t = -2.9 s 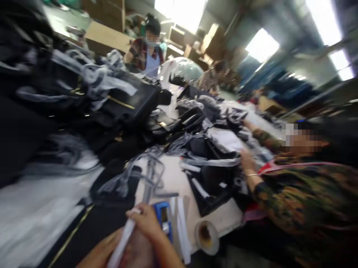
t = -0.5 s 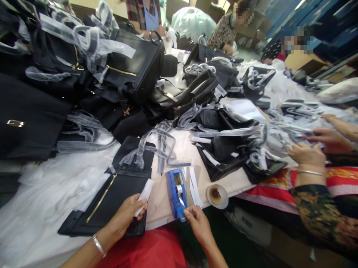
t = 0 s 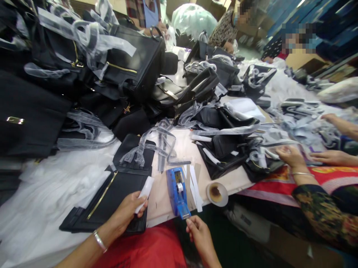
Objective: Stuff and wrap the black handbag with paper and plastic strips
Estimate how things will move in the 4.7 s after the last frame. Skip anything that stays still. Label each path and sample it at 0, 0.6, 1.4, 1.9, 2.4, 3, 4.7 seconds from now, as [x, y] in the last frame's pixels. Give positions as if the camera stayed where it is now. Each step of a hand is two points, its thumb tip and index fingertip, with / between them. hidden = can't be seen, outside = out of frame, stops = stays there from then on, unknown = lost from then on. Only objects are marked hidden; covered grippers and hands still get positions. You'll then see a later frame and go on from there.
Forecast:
left hand: [150, 196]/[147, 202] [148, 198]/[146, 200] [146, 191]/[146, 199] [139, 187]/[145, 194] [141, 188]/[144, 195] [141, 191]/[146, 200] unknown
right hand: [188, 218]/[189, 227] [148, 198]/[144, 203] [148, 195]/[151, 184] [144, 190]/[145, 186] [146, 193]/[145, 188] [143, 190]/[146, 193] unknown

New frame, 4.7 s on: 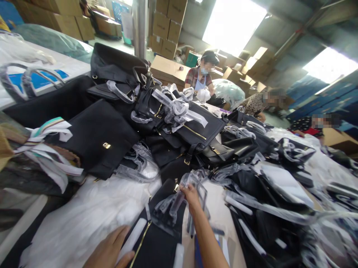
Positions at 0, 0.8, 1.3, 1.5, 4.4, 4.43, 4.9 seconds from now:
plastic-wrapped shoulder strap: hidden [190, 213] [165, 207] [167, 204] outside outside outside

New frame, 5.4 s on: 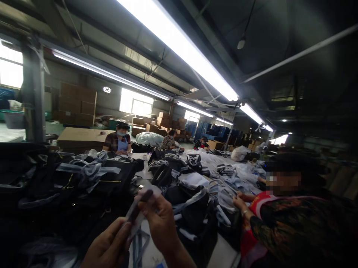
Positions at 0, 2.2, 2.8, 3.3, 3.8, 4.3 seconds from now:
plastic-wrapped shoulder strap: [139, 207] [120, 241] [112, 255] [123, 247] [121, 252] [127, 247]
right hand: [141, 203]/[139, 193] [119, 248]/[115, 251] outside [124, 247]/[125, 243] [130, 245]/[132, 242] [126, 246]/[130, 234]

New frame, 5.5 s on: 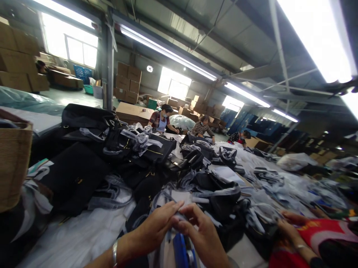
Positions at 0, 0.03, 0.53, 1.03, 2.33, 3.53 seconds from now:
plastic-wrapped shoulder strap: [178, 220] [178, 219] [174, 213] [179, 217] hidden [164, 205]
left hand: [177, 218]/[186, 204] [177, 216]/[184, 202] [170, 215]/[173, 200] [175, 222]/[182, 200] unknown

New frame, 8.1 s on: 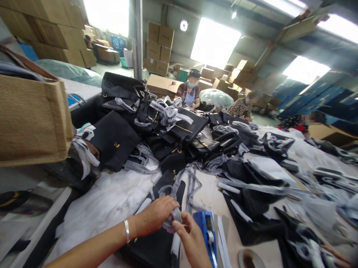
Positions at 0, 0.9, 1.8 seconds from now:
plastic-wrapped shoulder strap: [173, 219] [165, 227] [162, 205]
left hand: [168, 218]/[180, 210] [165, 226]/[173, 220] [161, 201]/[163, 202]

